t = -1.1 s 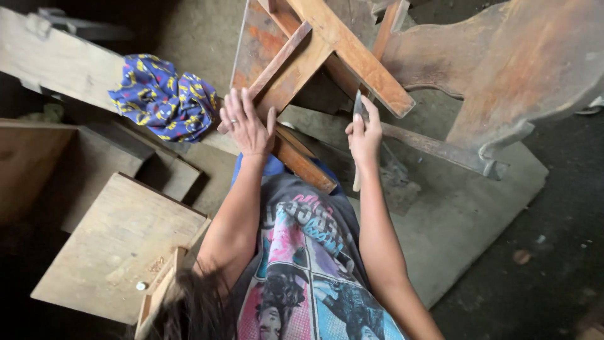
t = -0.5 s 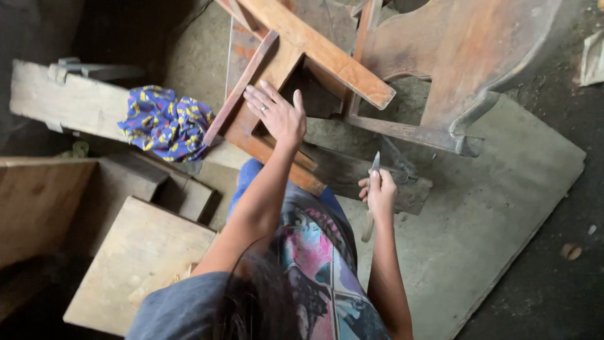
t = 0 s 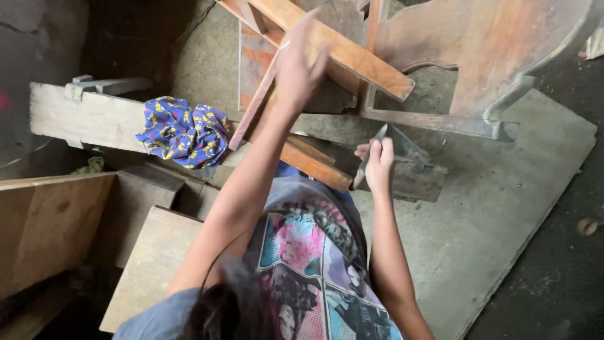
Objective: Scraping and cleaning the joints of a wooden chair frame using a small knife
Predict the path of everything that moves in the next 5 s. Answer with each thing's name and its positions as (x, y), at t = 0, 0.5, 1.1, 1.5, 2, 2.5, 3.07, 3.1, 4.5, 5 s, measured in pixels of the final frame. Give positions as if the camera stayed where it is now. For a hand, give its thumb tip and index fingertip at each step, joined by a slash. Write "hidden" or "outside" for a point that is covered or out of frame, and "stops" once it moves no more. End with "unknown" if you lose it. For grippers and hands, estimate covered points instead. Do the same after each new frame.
small knife with pale handle: (370, 157) (320, 126) (310, 129) (310, 120) (311, 121) (314, 115) (314, 117) (313, 119) (316, 121) (328, 106)
left hand: (326, 47)/(317, 18) (286, 129)/(251, 90) (281, 126)/(251, 86) (281, 127)/(249, 86) (282, 126)/(250, 87) (283, 126)/(251, 87) (284, 126)/(251, 86) (283, 126)/(251, 86) (286, 127)/(253, 86) (287, 122)/(253, 86)
right hand: (376, 142)/(371, 145) (297, 109)/(293, 96) (283, 115)/(276, 103) (286, 107)/(280, 92) (285, 105)/(277, 93) (290, 99)/(283, 82) (292, 102)/(287, 89) (290, 106)/(284, 92) (292, 98)/(289, 85) (301, 79)/(308, 86)

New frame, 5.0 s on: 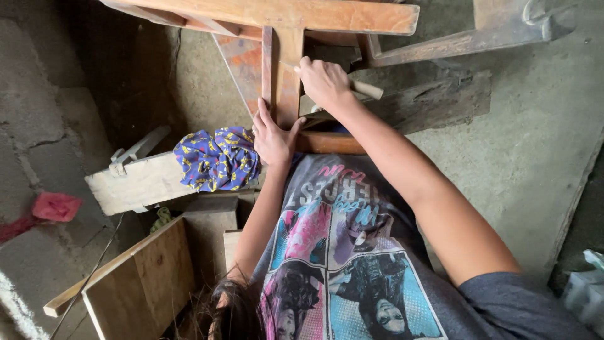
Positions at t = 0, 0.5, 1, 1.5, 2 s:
right hand: (299, 68)/(308, 71) (301, 77)/(310, 76) (306, 83)/(307, 82) (308, 84)/(310, 85) (300, 81)/(314, 79)

